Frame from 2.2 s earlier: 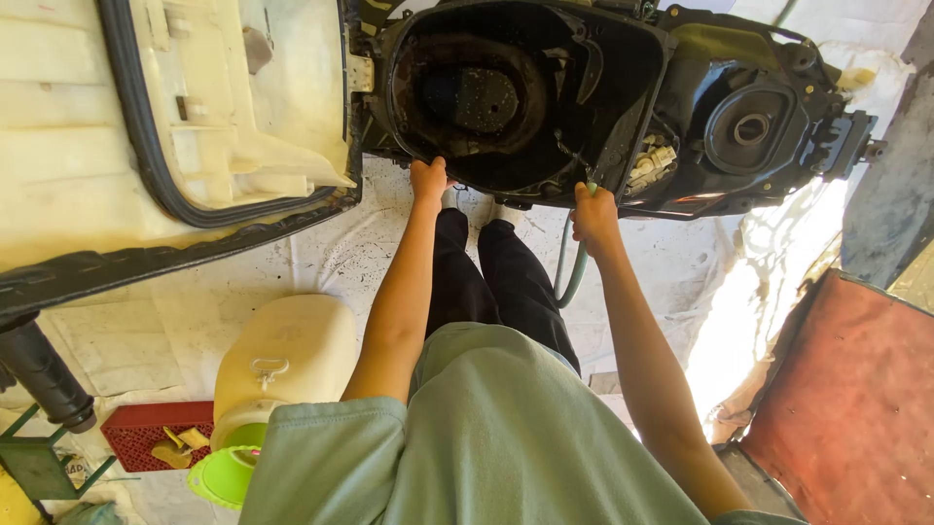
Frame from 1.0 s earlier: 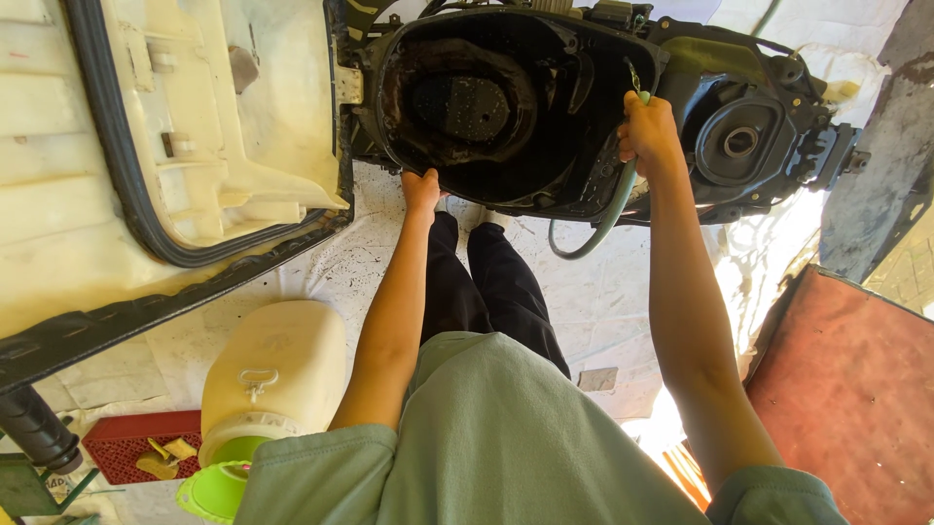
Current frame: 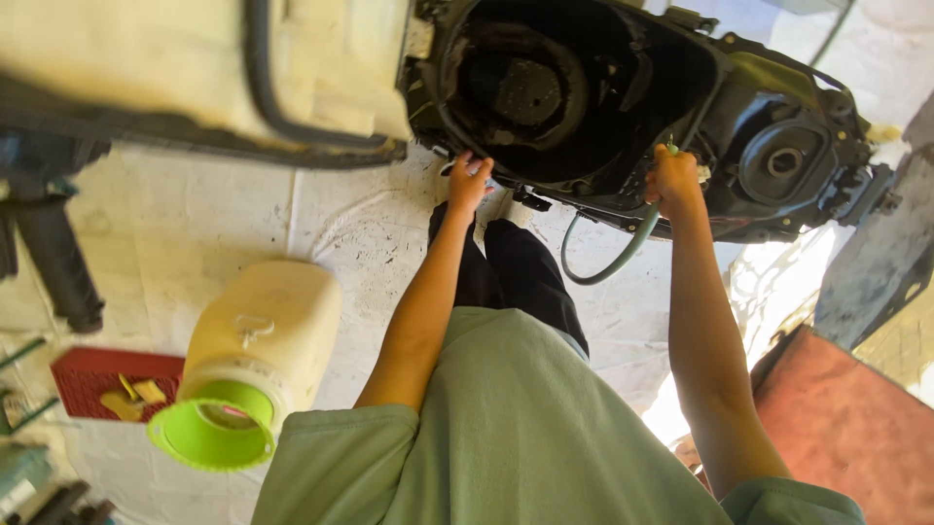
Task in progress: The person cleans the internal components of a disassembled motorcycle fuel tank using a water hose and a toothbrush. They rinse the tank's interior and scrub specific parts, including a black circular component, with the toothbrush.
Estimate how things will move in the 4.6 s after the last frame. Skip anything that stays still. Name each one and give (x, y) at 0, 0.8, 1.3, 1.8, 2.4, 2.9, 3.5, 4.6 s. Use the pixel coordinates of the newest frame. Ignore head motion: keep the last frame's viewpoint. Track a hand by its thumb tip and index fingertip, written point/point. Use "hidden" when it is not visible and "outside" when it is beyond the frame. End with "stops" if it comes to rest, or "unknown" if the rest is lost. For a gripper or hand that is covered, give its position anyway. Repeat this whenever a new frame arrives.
green water hose: (632, 246) (632, 267) (627, 276) (610, 311) (600, 331) (598, 333) (587, 336) (529, 236)
black storage tub with hinged seat: (569, 93) (571, 101) (579, 101) (546, 128) stops
left hand: (490, 156)/(467, 153) (488, 168)/(463, 169) (491, 145)/(474, 139) (480, 196)/(476, 194) (611, 233)/(636, 200) (581, 240)/(595, 225) (580, 237)/(598, 221) (536, 219)/(541, 208)
right hand: (661, 144)/(655, 158) (668, 163)/(663, 176) (672, 170)/(665, 184) (641, 221)/(633, 233) (614, 242)/(609, 257) (601, 249)/(596, 260) (581, 250)/(578, 265) (524, 245)/(535, 256)

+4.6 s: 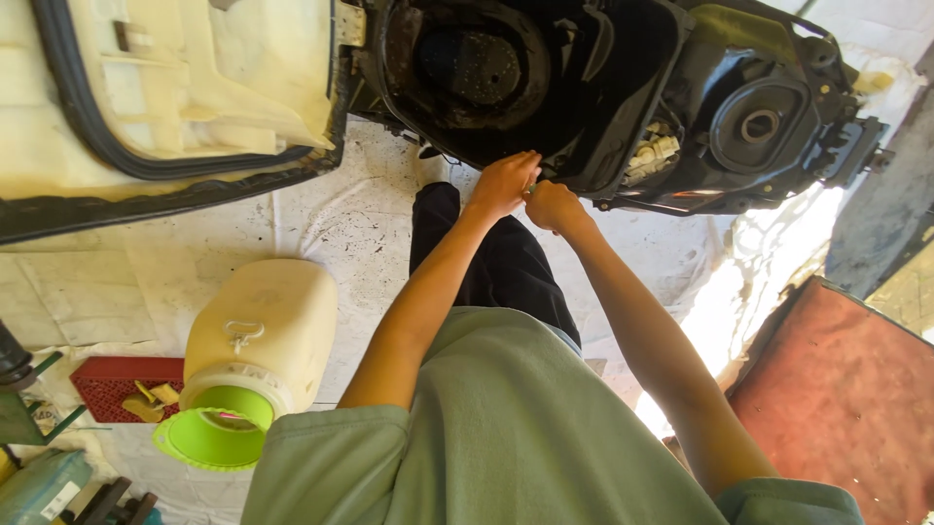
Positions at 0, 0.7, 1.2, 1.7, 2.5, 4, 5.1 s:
green water hose: (531, 190) (591, 195) (572, 185) (432, 117) (425, 72) (551, 148) (594, 173)
black storage tub with hinged seat: (522, 79) (522, 79) (522, 79) (522, 79) (551, 71) (551, 74) (549, 82)
left hand: (536, 169)/(541, 158) (476, 151)/(469, 147) (433, 134)/(437, 121) (407, 109)/(401, 106) (414, 103)/(412, 113) stops
right hand: (526, 199)/(540, 211) (490, 164)/(498, 169) (464, 140)/(471, 140) (442, 124)/(451, 127) (415, 68)/(433, 94) (605, 47)/(591, 67) (673, 81)/(654, 100)

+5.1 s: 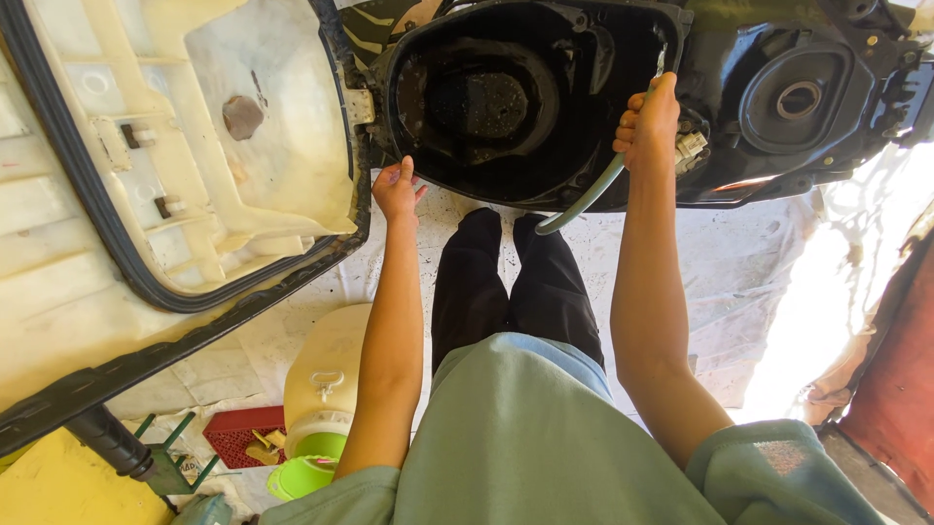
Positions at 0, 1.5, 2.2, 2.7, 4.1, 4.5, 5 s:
green water hose: (595, 190) (624, 157) (625, 156) (614, 160) (585, 189) (592, 202) (614, 193)
black storage tub with hinged seat: (531, 105) (522, 98) (527, 98) (528, 95) (515, 87) (508, 91) (505, 94)
right hand: (663, 78)/(645, 103) (678, 35)/(653, 49) (618, 7)/(602, 37) (604, 17)/(591, 47) (522, 96)/(525, 115) (535, 144)/(534, 139) (567, 99)/(569, 115)

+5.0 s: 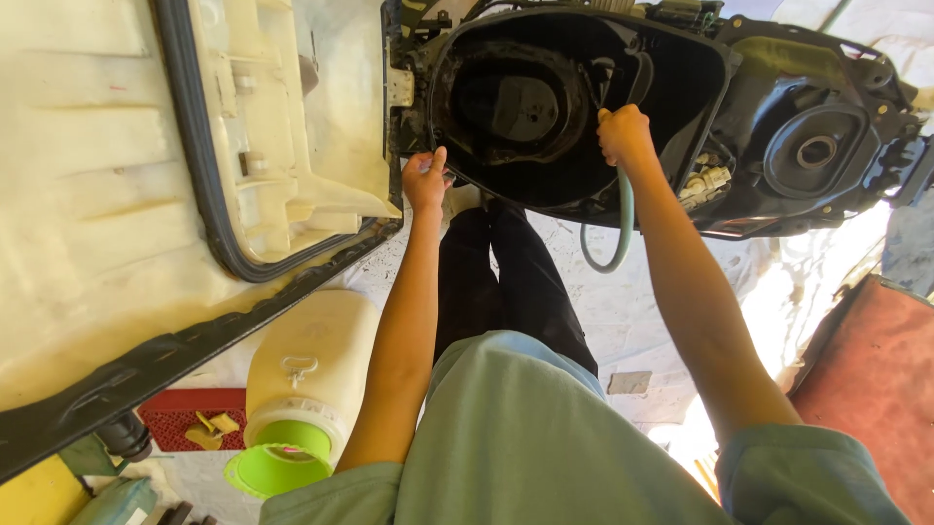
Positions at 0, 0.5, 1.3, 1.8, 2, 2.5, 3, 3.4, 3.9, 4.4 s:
green water hose: (626, 219) (537, 155) (481, 131) (486, 108) (478, 92) (523, 186) (517, 188) (443, 152) (535, 193) (532, 177)
black storage tub with hinged seat: (575, 111) (586, 108) (599, 94) stops
left hand: (443, 147)/(436, 155) (441, 144)/(435, 154) (467, 196)/(457, 174) (456, 198)/(447, 178) (454, 200)/(445, 181) (452, 187)/(442, 161) (436, 151)/(428, 106) (429, 160)/(427, 118) (451, 176)/(435, 139) (453, 168)/(437, 139)
right hand: (597, 121)/(597, 136) (555, 180)/(541, 164) (492, 133)/(498, 143) (494, 117)/(498, 128) (485, 110)/(488, 117) (458, 70)/(459, 92) (473, 69)/(476, 97) (441, 143)/(454, 155) (504, 69)/(501, 93) (496, 56)/(490, 79)

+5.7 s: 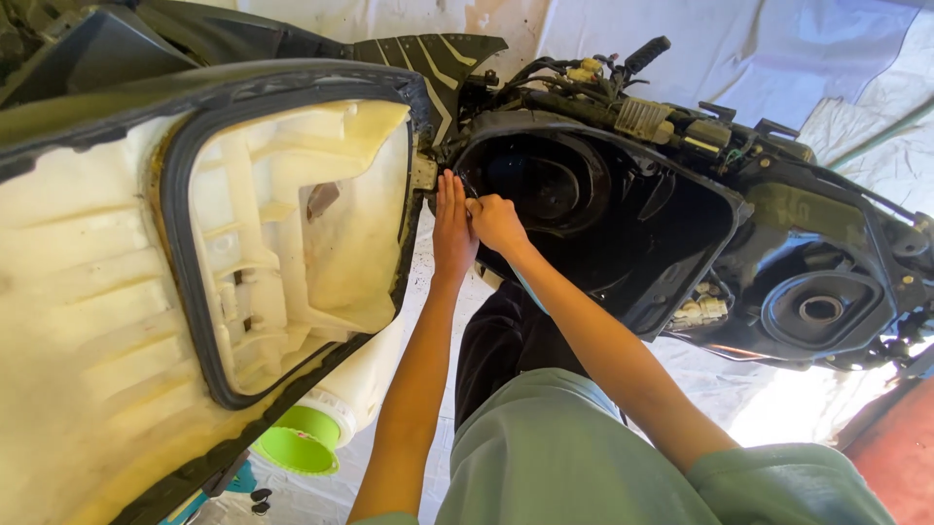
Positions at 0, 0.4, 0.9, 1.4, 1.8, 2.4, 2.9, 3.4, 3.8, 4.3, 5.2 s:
green water hose: (531, 295) (491, 229) (527, 239) (574, 355) (569, 353) (575, 387) (579, 403) (581, 401) (648, 384) (626, 396) (570, 344)
left hand: (471, 207)/(457, 175) (460, 236)/(455, 203) (477, 214)/(456, 173) (475, 220)/(453, 174) (472, 220)/(455, 177) (472, 223)/(453, 180) (533, 244)/(537, 205) (626, 331)/(667, 327) (719, 276)/(744, 226) (659, 311)/(693, 288) (506, 283)/(512, 278)
right hand: (472, 200)/(475, 219) (494, 233)/(499, 251) (528, 244)/(526, 264) (601, 275)/(586, 280) (604, 276)/(589, 279) (627, 323)/(607, 323) (642, 345)/(621, 342) (643, 350)/(621, 345) (710, 311)/(683, 310) (670, 326)/(648, 333) (514, 297)/(513, 304)

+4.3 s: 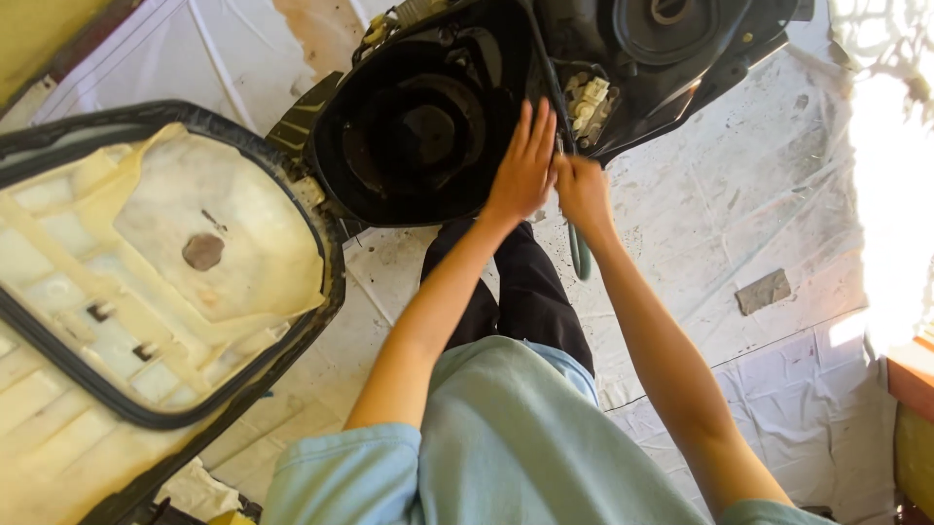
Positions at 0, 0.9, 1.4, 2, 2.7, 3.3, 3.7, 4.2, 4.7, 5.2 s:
green water hose: (581, 254) (531, 251) (518, 296) (544, 246) (543, 247) (539, 223) (536, 210) (510, 207) (477, 238) (340, 154)
black storage tub with hinged seat: (435, 122) (435, 122) (447, 149) (438, 156) (442, 153) (441, 155) (434, 158) (438, 157) (439, 156) (441, 149)
left hand: (559, 158)/(554, 112) (432, 237)/(436, 230) (368, 222)/(358, 240) (354, 238)/(343, 245) (357, 235)/(343, 244) (357, 239)/(349, 248) (355, 241)/(345, 248) (356, 239)/(347, 247) (355, 238)/(346, 246) (350, 233)/(346, 246)
right hand: (558, 160)/(554, 182) (450, 245)/(462, 253) (457, 218)/(466, 230) (450, 226)/(468, 237) (478, 156)/(495, 175) (475, 112)/(490, 125) (474, 93)/(483, 102) (431, 107)/(441, 127) (389, 140)/(396, 144) (339, 160)/(354, 171)

